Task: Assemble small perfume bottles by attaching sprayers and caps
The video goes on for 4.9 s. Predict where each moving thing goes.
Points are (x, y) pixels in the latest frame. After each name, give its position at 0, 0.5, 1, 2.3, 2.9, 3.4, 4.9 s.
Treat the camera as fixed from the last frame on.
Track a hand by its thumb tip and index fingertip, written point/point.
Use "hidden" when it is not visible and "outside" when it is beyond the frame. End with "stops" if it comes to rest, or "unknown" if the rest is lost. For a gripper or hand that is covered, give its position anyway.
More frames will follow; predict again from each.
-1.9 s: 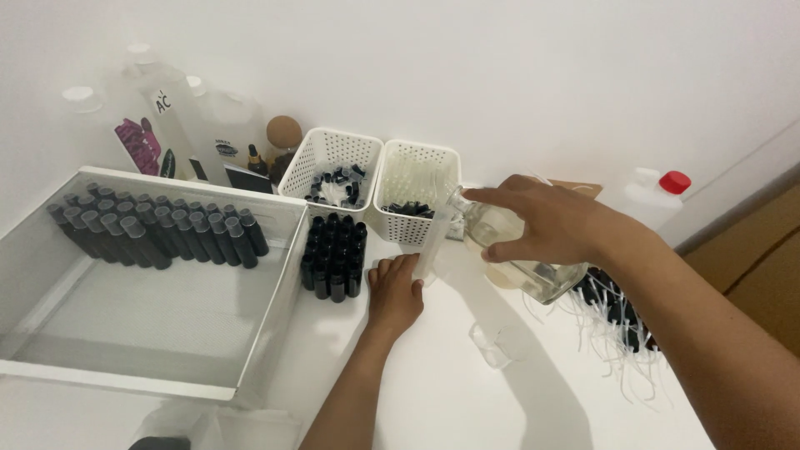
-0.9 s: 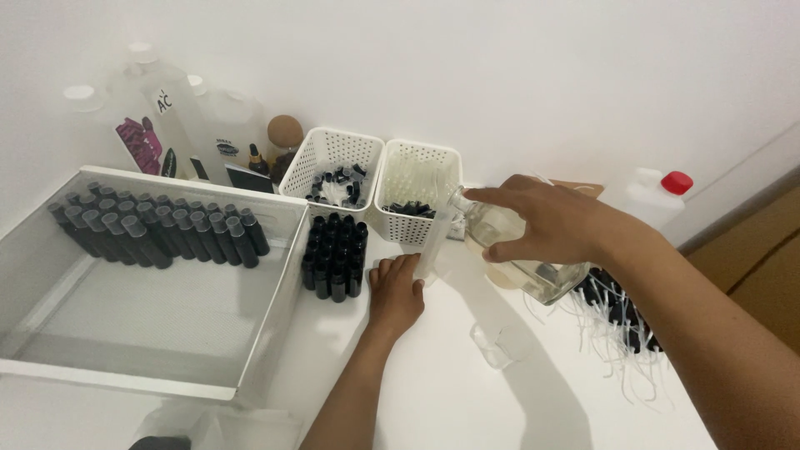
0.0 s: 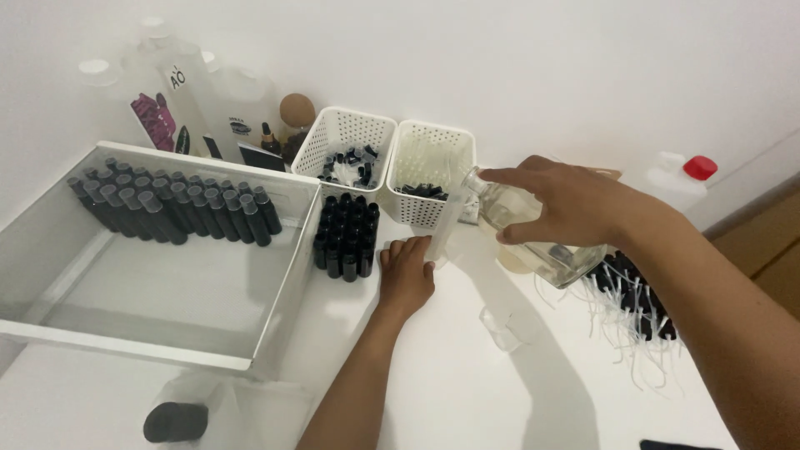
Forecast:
square glass bottle of yellowish liquid: (538, 234) (538, 234) (537, 232) (537, 232) (537, 231) (536, 231) (490, 242)
right hand: (501, 236)/(488, 174) (501, 236)/(488, 174) (501, 236)/(488, 174) (501, 236)/(489, 173) (501, 235)/(489, 174) (501, 236)/(489, 172) (477, 261)/(492, 201)

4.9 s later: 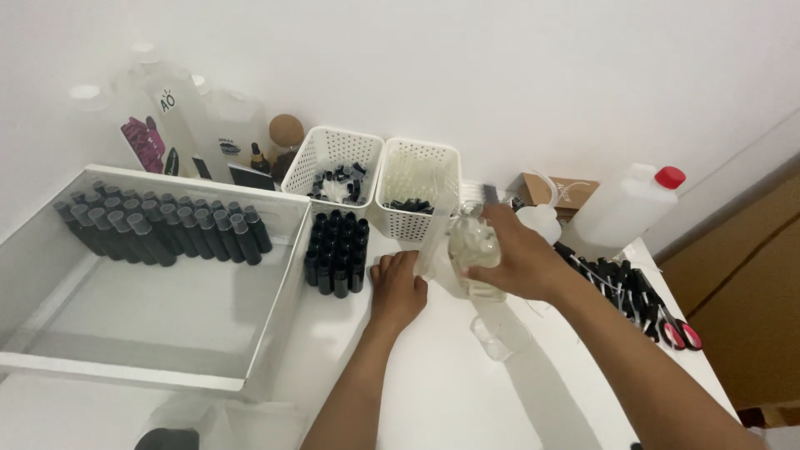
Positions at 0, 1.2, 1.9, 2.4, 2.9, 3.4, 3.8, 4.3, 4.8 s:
plastic squeeze bottle with curved spout: (535, 233) (529, 240) (547, 248) (540, 257) stops
right hand: (464, 273)/(476, 215) (503, 259)/(564, 225) (537, 272)/(561, 229) (527, 273)/(545, 235) (534, 272)/(551, 239) (544, 268)/(560, 240) (539, 270)/(555, 241) stops

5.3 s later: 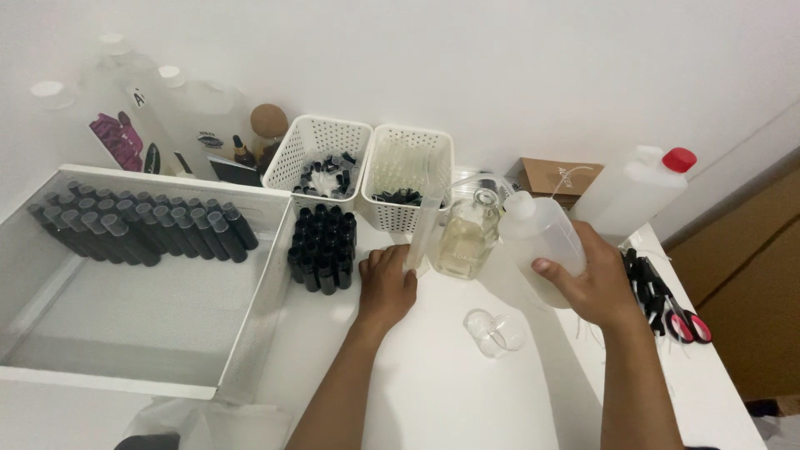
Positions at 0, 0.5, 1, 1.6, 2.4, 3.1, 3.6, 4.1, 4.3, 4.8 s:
plastic squeeze bottle with curved spout: (545, 247) (546, 246) (545, 247) (546, 248) (534, 246) (521, 230) (496, 224) stops
clear graduated cylinder: (421, 234) (421, 234) (421, 234) (421, 234) (421, 234) (421, 234) (421, 234) (421, 234) (421, 234) (445, 233)
small glass beaker: (486, 333) (486, 333) (486, 333) (486, 333) (486, 333) (486, 333) (486, 333) (436, 261) (401, 251) (390, 244)
left hand: (410, 273)/(411, 251) (410, 274)/(410, 251) (410, 274)/(410, 252) (410, 273)/(410, 251) (410, 275)/(410, 253) (403, 258)/(405, 243) (406, 254)/(405, 270) (454, 293)/(421, 240) (421, 261)/(397, 235) (411, 250)/(385, 227)
right hand: (537, 260)/(554, 230) (539, 260)/(557, 229) (536, 260)/(556, 228) (536, 258)/(556, 228) (520, 263)/(543, 223) (509, 250)/(539, 224) (514, 344)/(519, 302) (431, 279)/(447, 238) (439, 207)/(458, 190) (456, 215)/(464, 210)

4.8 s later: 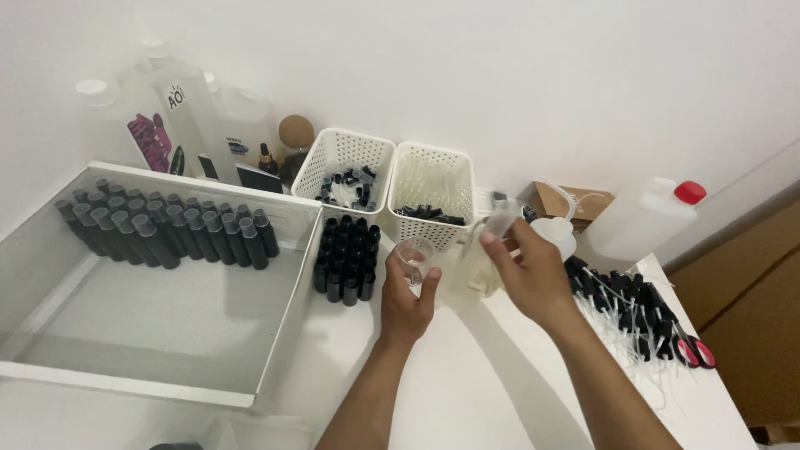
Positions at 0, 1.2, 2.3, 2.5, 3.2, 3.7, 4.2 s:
clear graduated cylinder: (479, 254) (501, 255) (501, 250) stops
small glass beaker: (414, 261) (442, 273) (444, 276) stops
left hand: (435, 268)/(408, 244) (461, 287)/(437, 255) (465, 289)/(441, 257) stops
right hand: (486, 236)/(491, 232) (509, 257)/(502, 245) (506, 251)/(501, 238) stops

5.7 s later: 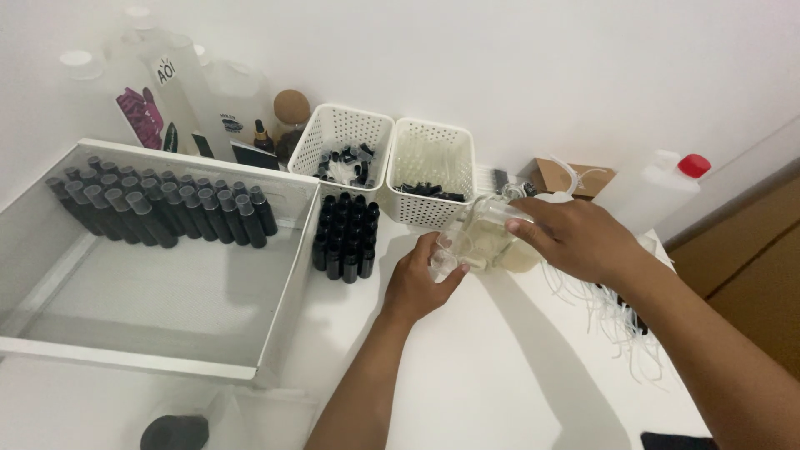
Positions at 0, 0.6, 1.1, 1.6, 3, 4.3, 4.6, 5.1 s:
clear graduated cylinder: (508, 216) (508, 215) (507, 215) (509, 213) (495, 245) (459, 217) stops
small glass beaker: (445, 255) (445, 256) (445, 257) (444, 257) (441, 260) (462, 263) (501, 247) (528, 233)
left hand: (465, 270)/(441, 236) (464, 270)/(443, 239) (465, 271)/(444, 240) (465, 270)/(442, 239) (460, 267)/(442, 234) (472, 276)/(452, 236) (487, 298)/(464, 226) (350, 263)/(345, 255)
right hand: (512, 220)/(511, 211) (512, 220)/(511, 207) (512, 221)/(513, 208) (515, 219)/(517, 205) (492, 246)/(498, 235) (449, 280)/(474, 231) (479, 255)/(500, 217) (511, 246)/(520, 203)

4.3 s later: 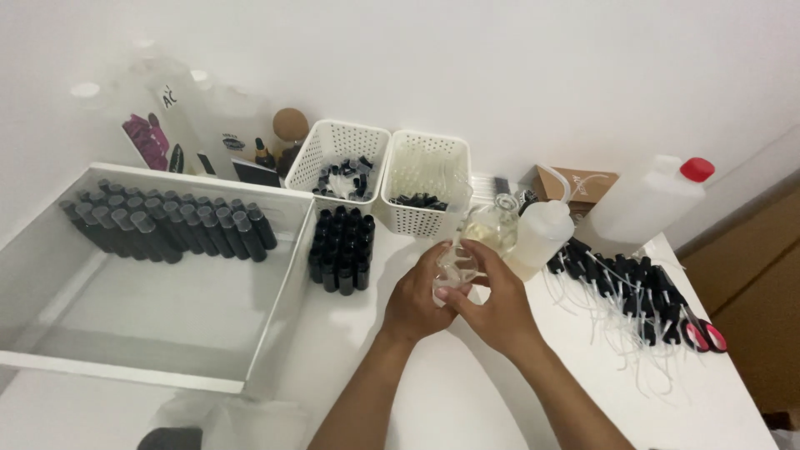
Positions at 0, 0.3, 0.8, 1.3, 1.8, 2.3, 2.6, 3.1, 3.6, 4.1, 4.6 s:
small glass beaker: (454, 274) (492, 257) (518, 243) (507, 246) (509, 243) (508, 240) (493, 248) (518, 183) (489, 154) (473, 158) (464, 153)
small black perfume vial: hidden hidden hidden (343, 283) (409, 211) (371, 192) (385, 193) (423, 195) (433, 192) (433, 192) (426, 192)
left hand: (465, 286)/(444, 246) (479, 309)/(454, 237) (343, 275)/(339, 267) (349, 290)/(344, 280) (416, 193)/(411, 187) (370, 179)/(379, 170) (388, 204)/(383, 154) (432, 203)/(422, 173) (440, 204)/(430, 171) (437, 206)/(430, 174) (432, 204)/(425, 173)
right hand: (440, 291)/(465, 241) (470, 265)/(492, 227) (500, 256)/(510, 212) (491, 267)/(502, 230) (499, 268)/(508, 225) (494, 263)/(505, 220) (484, 267)/(495, 222) (499, 207)/(532, 158) (476, 180)/(497, 126) (464, 184)/(473, 131) (462, 181)/(462, 126)

